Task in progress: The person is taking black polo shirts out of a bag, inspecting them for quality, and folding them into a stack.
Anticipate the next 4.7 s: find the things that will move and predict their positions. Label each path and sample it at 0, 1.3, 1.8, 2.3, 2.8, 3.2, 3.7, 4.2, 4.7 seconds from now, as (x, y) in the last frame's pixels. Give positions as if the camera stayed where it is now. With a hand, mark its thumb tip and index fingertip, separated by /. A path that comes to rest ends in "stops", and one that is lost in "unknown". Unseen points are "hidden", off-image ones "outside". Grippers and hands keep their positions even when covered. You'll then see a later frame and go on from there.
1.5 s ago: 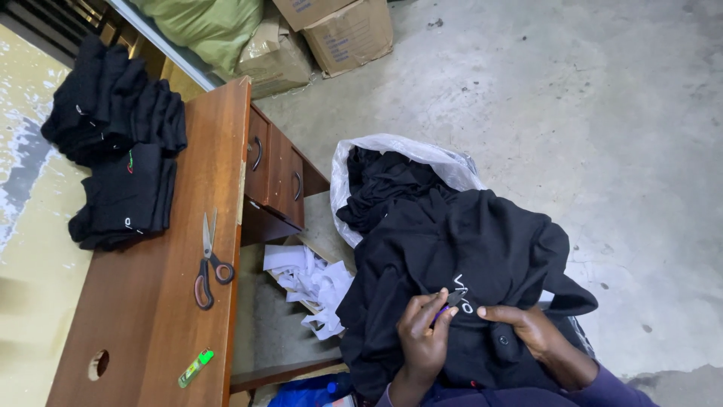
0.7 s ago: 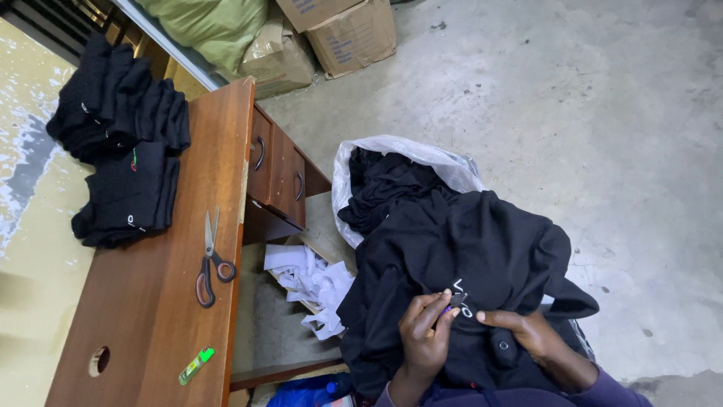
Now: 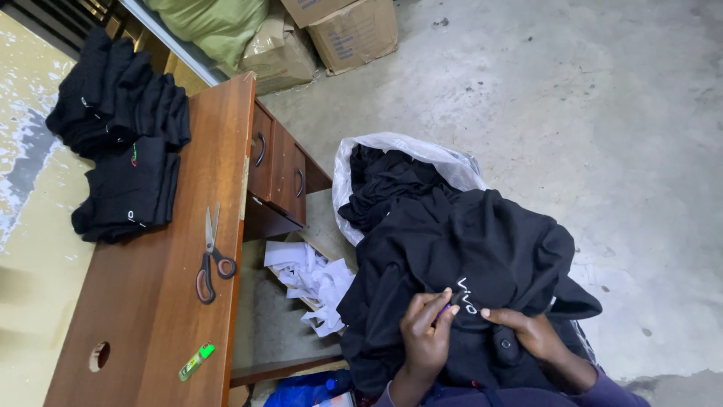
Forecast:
purple thread snips: (446, 308) (444, 313) (444, 310) (454, 320) (454, 321) (455, 321) (457, 317) stops
left hand: (454, 305)/(450, 292) (455, 308)/(445, 292) (451, 307)/(448, 294) (461, 321)/(455, 301) (462, 322)/(456, 302) (464, 322)/(459, 303) (458, 317)/(458, 305) (452, 315)/(455, 303) (452, 315)/(455, 303)
right hand: (488, 321)/(483, 307) (489, 310)/(482, 303) (493, 318)/(484, 307) (486, 306)/(482, 295) (485, 306)/(482, 295) (491, 316)/(481, 301) (483, 312)/(479, 301) (479, 308)/(481, 290) (491, 319)/(481, 303)

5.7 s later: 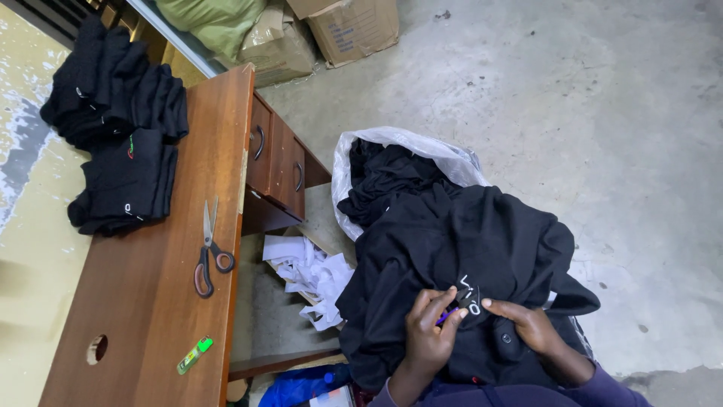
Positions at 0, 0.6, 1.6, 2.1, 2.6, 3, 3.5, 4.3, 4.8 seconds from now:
purple thread snips: (451, 311) (448, 308) (453, 310) (456, 312) (448, 317) (283, 333) (361, 249) (410, 275) (393, 267)
black polo shirt: (465, 280) (466, 281) (467, 279) (464, 268) (464, 274) (433, 290) (442, 268) (458, 275) (450, 288)
left hand: (462, 309)/(455, 290) (457, 305)/(450, 287) (426, 287)/(420, 256) (445, 332)/(476, 300) (473, 318)/(454, 312) (300, 315)/(301, 310) (370, 234)/(378, 223) (429, 266)/(424, 266) (368, 262)/(374, 265)
right hand: (499, 317)/(486, 304) (495, 322)/(484, 306) (502, 267)/(481, 262) (525, 182)/(496, 194) (532, 179)/(513, 199) (475, 303)/(459, 274) (514, 209)/(484, 220) (543, 225)/(513, 228) (524, 295)/(482, 269)

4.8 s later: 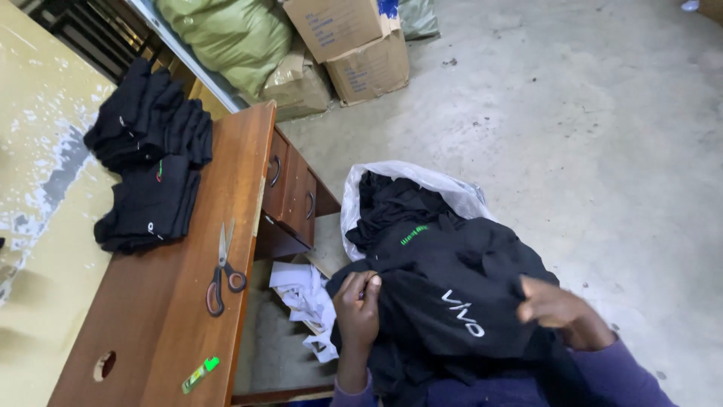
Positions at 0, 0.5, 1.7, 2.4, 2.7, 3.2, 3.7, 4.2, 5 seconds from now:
purple thread snips: (398, 285) (382, 275) (438, 317) stops
left hand: (374, 277)/(380, 280) (389, 280)/(369, 256) (438, 323)/(430, 301) (437, 322)/(433, 303) stops
right hand: (522, 314)/(482, 290) (486, 296)/(472, 295) (489, 308)/(474, 303) (490, 314)/(475, 310) (489, 315)/(475, 311) (490, 315)/(475, 310) (481, 320)/(470, 306) (480, 322)/(469, 305) (476, 322)/(465, 300)

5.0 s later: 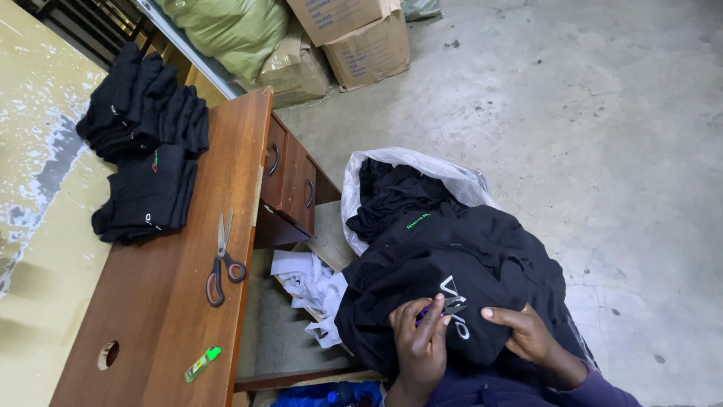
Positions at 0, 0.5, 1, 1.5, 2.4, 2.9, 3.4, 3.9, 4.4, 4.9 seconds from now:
purple thread snips: (441, 309) (444, 306) (427, 310) (427, 310) (427, 303) (423, 304) (423, 304) (423, 303) (425, 301) (446, 319)
left hand: (445, 314)/(441, 297) (442, 310)/(443, 295) (436, 308)/(435, 294) (437, 308)/(438, 298) (436, 306)/(433, 292) (433, 305)/(430, 291) (432, 304)/(431, 291) (435, 302)/(430, 292) (433, 303)/(432, 290) (448, 324)/(449, 306)
right hand: (482, 313)/(471, 290) (486, 308)/(473, 297) (484, 310)/(474, 302) (483, 312)/(475, 309) (490, 325)/(484, 331) (493, 322)/(482, 333) (491, 325)/(478, 323) (489, 324)/(486, 331) (488, 318)/(468, 308) (494, 285)/(486, 282)

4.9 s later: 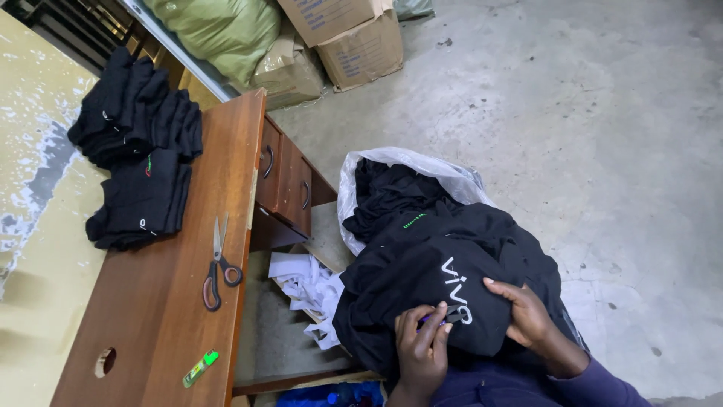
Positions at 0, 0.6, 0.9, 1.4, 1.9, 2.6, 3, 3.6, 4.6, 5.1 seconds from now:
purple thread snips: (443, 318) (444, 320) (453, 323) (445, 315) (445, 315) (381, 300) (433, 305) (422, 325) (460, 331) (477, 334)
black polo shirt: (452, 288) (450, 289) (451, 288) (451, 289) (451, 289) (470, 304) (462, 301) (463, 299) (460, 293) (490, 289)
left hand: (445, 323)/(445, 305) (447, 324)/(449, 305) (457, 325)/(457, 311) (448, 319)/(450, 304) (448, 318)/(453, 304) (388, 300)/(391, 277) (442, 298)/(443, 294) (443, 340)/(427, 283) (503, 385)/(527, 364) (489, 333)/(500, 307)
right hand: (491, 283)/(483, 280) (489, 283)/(483, 281) (487, 286)/(482, 282) (485, 289)/(477, 283) (486, 291)/(478, 281) (565, 305)/(556, 297) (533, 314)/(529, 317) (530, 332)/(527, 322) unknown

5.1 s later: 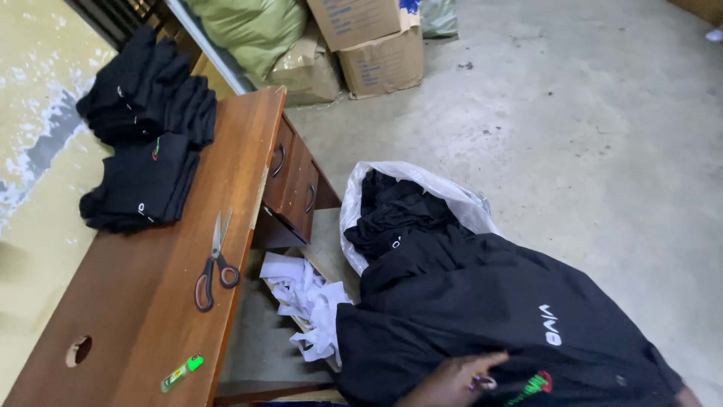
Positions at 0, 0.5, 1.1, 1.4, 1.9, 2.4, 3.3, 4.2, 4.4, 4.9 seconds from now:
purple thread snips: (480, 382) (370, 270) hidden hidden hidden (375, 233) (382, 375) (442, 376) (451, 359) (432, 352)
black polo shirt: (497, 333) (475, 288) (476, 271) (470, 269) (467, 271) (505, 268) hidden hidden hidden hidden
black polo shirt: (398, 232) (398, 232) (402, 224) (401, 227) (400, 225) (406, 214) (463, 331) (467, 326) (468, 331) (469, 333)
left hand: (494, 383)/(507, 355) (387, 259)/(398, 261) (393, 231)/(394, 229) (401, 239)/(397, 236) (392, 236)/(394, 232) (371, 223)/(387, 213) (423, 390)/(430, 369) (461, 399)/(476, 357) (463, 359)/(457, 321) (441, 356)/(439, 323)

